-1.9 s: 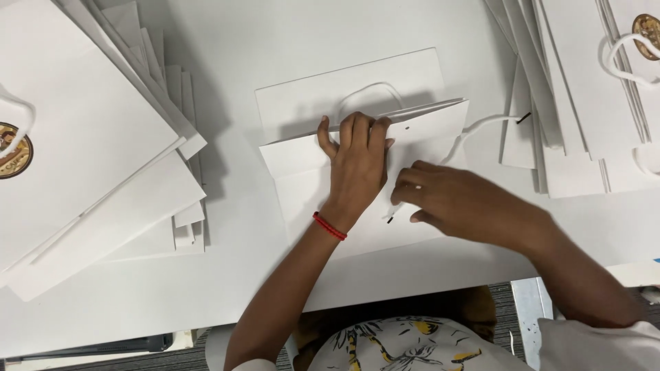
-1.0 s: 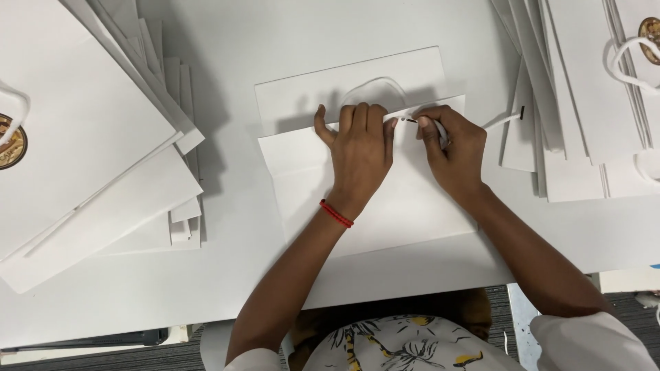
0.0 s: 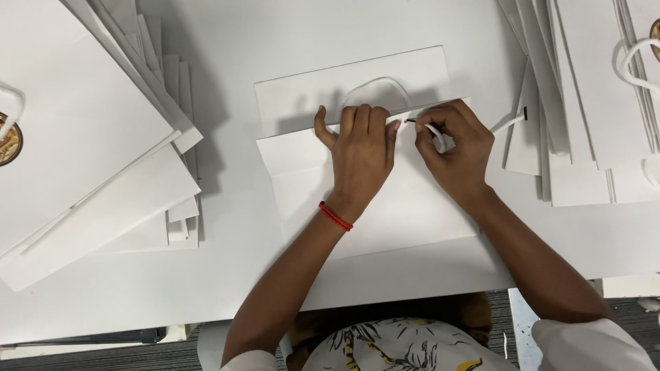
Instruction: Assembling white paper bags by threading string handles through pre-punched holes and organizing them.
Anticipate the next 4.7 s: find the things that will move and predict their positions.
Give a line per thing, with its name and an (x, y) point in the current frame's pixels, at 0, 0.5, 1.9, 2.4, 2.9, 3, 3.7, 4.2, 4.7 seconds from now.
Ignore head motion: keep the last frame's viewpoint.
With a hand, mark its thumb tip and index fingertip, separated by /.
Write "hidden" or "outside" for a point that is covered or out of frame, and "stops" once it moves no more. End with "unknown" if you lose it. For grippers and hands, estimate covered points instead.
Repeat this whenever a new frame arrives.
white string handle with black tips: (461, 143) (462, 146) (452, 170) (453, 171) (458, 154) (458, 155) (453, 164) (450, 166) (453, 159)
left hand: (396, 120)/(386, 121) (396, 120)/(387, 123) (393, 120)/(387, 123) (393, 122)/(386, 125) (398, 125)/(389, 127) (400, 127)/(389, 128) (408, 131)/(392, 131) (408, 133)/(397, 133) (411, 131)/(398, 132)
right hand: (422, 124)/(422, 119) (410, 129)/(408, 122) (412, 120)/(412, 112) (409, 127)/(413, 118) (409, 124)/(412, 115) (412, 124)/(413, 114) (427, 121)/(417, 114) (418, 128)/(408, 126) (413, 131)/(412, 125)

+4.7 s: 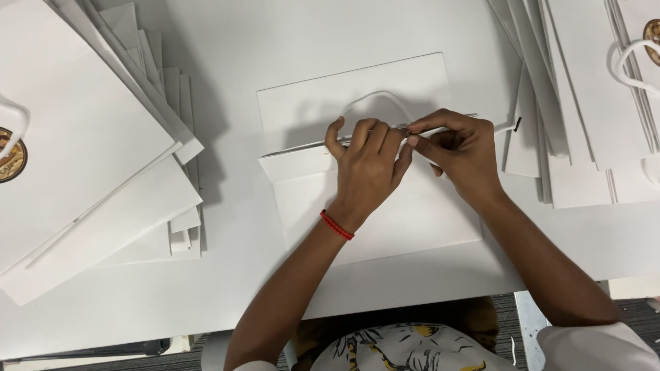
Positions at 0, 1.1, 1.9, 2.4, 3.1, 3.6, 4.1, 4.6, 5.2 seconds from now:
white paper bag with round logo: (369, 170) (360, 166) (363, 164) (363, 167) (363, 167) (367, 165) (380, 161) stops
white string handle with black tips: (452, 165) (434, 162) (372, 218) (501, 142) (476, 144) (421, 129) (434, 110) (439, 101) (455, 80)
left hand: (410, 138)/(397, 140) (394, 128)/(385, 133) (396, 128)/(386, 122) (391, 125)/(382, 117) (391, 125)/(382, 123) (389, 128)/(385, 124) (351, 142)/(352, 127) (349, 135)/(337, 123) (342, 131)/(334, 134)
right hand: (411, 139)/(410, 132) (399, 156)/(404, 148) (365, 233)/(384, 230) (570, 160)/(558, 155) (474, 142)/(466, 127) (415, 123)/(403, 121) (443, 110)/(427, 107) (451, 111)/(435, 103) (438, 120)/(429, 121)

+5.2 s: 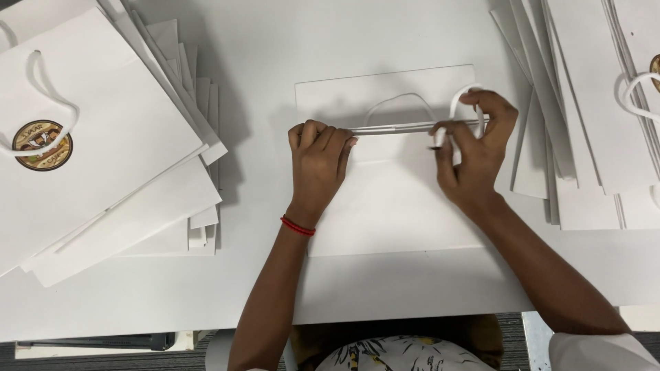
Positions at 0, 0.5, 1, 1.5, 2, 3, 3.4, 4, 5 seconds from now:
white string handle with black tips: (464, 95) (427, 181) (429, 194) (429, 175) (429, 175) (427, 177) (427, 178) (427, 178) (413, 178)
left hand: (357, 137)/(349, 140) (355, 136)/(348, 138) (355, 134)/(349, 138) (350, 132)/(351, 133) (367, 150)/(357, 131) (367, 155)/(359, 132) (364, 156)/(358, 132) (361, 156)/(360, 134) (359, 145)/(356, 140)
right hand: (447, 131)/(439, 131) (381, 184)/(395, 185) (361, 183)/(361, 178) (362, 147)/(361, 145) (365, 147)/(369, 148) (368, 150)/(380, 158) (366, 150)/(379, 158) (365, 152)/(377, 161) (377, 145)/(377, 143)

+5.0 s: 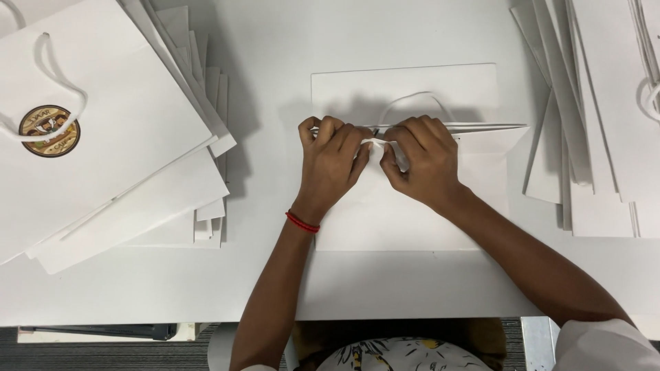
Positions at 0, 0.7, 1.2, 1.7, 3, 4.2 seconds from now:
white paper bag with round logo: (410, 165) (412, 162) (409, 163) (411, 161) (428, 146) (423, 126)
white string handle with black tips: (425, 177) (426, 191) (419, 190) (358, 231) (392, 204) (389, 200)
left hand: (371, 142)/(367, 136) (374, 145)/(362, 151) (373, 145)/(365, 145) (363, 142)/(366, 133) (366, 153)/(374, 153) (374, 156)/(368, 149)
right hand: (389, 143)/(389, 140) (382, 143)/(381, 139) (388, 135)/(396, 126) (362, 244)/(349, 227) (463, 162)/(457, 155) (478, 156)/(468, 150)

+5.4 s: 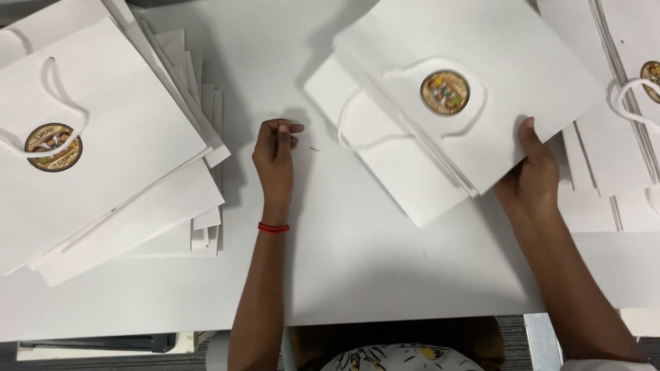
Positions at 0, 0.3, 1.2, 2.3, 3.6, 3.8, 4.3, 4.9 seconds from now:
white paper bag with round logo: (449, 103) (447, 75) (406, 81) (401, 155) (398, 171) (400, 170) stops
white string handle with black tips: (346, 142) (373, 12) (350, 5) hidden hidden hidden (433, 123) (427, 121)
left hand: (289, 124)/(296, 126) (333, 139)/(360, 144) (343, 128)/(303, 107) (321, 137)/(321, 141) (320, 162)/(330, 158) (322, 160)/(331, 162) (323, 166)/(342, 146) (328, 164)/(339, 158)
right hand: (525, 121)/(509, 119) (458, 139)/(449, 150) (436, 183)/(425, 202) (477, 135)/(510, 111) (418, 176)/(425, 146) (429, 167)/(438, 149) (433, 173)/(440, 172) (433, 181)/(445, 188)

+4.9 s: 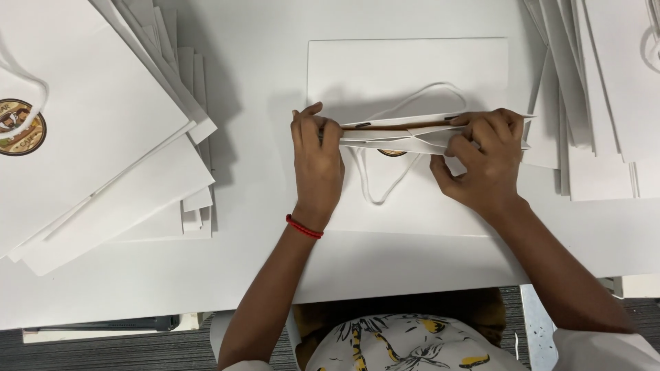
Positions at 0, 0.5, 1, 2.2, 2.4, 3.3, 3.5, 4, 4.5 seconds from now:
white paper bag with round logo: (410, 144) (410, 148) (404, 162) (40, 134) (64, 148) (60, 108) (12, 83) (34, 78) (34, 78)
white string handle with black tips: (438, 85) (448, 79) (452, 87) hidden hidden hidden hidden hidden hidden
left hand: (325, 136)/(338, 129) (330, 128)/(321, 108) (330, 127)/(294, 95) (86, 172)/(22, 153) (171, 196)/(92, 134) (124, 177)/(125, 133) (5, 150)/(11, 135) (59, 184)/(30, 124) (385, 231)/(392, 198)
right hand: (441, 153)/(455, 161) (462, 127)/(471, 122) (489, 111)/(528, 76) (459, 117)/(458, 104) (444, 123)/(442, 116) (434, 128)/(429, 124) (433, 127)/(429, 124) (435, 130)/(430, 125) (620, 81)/(651, 62)

